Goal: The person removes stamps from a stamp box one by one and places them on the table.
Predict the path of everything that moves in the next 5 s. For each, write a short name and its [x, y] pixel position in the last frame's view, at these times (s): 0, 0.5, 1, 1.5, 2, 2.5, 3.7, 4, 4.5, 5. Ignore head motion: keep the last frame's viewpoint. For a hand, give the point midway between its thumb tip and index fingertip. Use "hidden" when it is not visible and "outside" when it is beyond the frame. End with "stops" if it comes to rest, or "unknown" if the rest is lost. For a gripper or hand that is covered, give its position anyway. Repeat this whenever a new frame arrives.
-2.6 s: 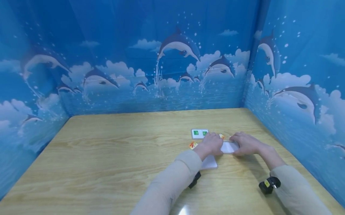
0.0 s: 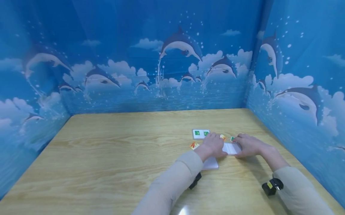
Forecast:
left hand: [224, 150] [222, 145] [203, 139] [196, 133] [197, 134] stops
right hand: [233, 150] [231, 144] [223, 138] [212, 131] [208, 129] [202, 132] [200, 134] stops

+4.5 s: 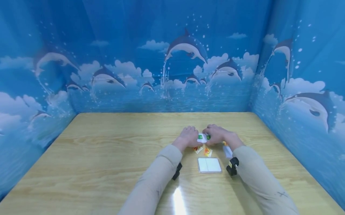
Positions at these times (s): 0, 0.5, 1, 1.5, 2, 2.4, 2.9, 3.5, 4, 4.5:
clear plastic stamp box lid: [204, 137] [204, 137] [205, 137] [206, 137] [211, 133] [217, 131] [224, 130] [224, 129] [221, 130] [222, 130]
right hand: [203, 139] [203, 138] [203, 139] [205, 138] [210, 134] [216, 132] [223, 130] [221, 129] [219, 131] [218, 131]

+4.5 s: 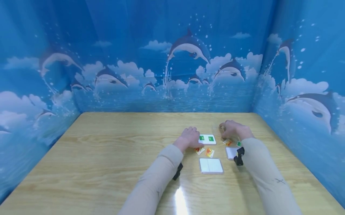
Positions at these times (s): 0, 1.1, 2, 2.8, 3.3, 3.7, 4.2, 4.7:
right hand: [220, 132] [217, 133] [211, 132] [210, 137] [210, 137] stops

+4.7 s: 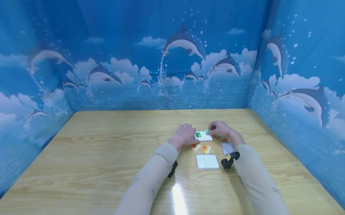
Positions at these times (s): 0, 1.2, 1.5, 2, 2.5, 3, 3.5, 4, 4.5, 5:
right hand: [208, 132] [206, 125] [205, 125] [205, 126] [204, 125] [202, 126] [199, 132] [198, 135] [199, 133] [201, 130]

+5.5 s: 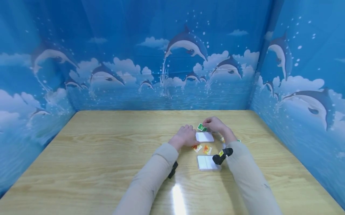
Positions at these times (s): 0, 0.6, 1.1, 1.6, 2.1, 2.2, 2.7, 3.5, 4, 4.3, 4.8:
left hand: [197, 138] [196, 138] [197, 138] [196, 138] [198, 136] [200, 133] [207, 128] [215, 131] stops
right hand: [203, 125] [201, 124] [198, 126] [199, 125] [205, 124] [207, 124] [215, 123] [220, 128] [220, 130] [220, 130] [222, 129]

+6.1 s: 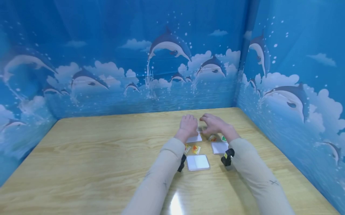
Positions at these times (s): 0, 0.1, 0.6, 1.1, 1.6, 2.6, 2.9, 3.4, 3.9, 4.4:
clear plastic stamp box lid: [201, 127] [200, 127] [197, 128] [195, 129] [193, 132] [193, 136] stops
left hand: [195, 127] [195, 127] [194, 128] [192, 130] [191, 132] [189, 138] stops
right hand: [201, 126] [200, 126] [199, 127] [198, 128] [196, 131] [195, 136] stops

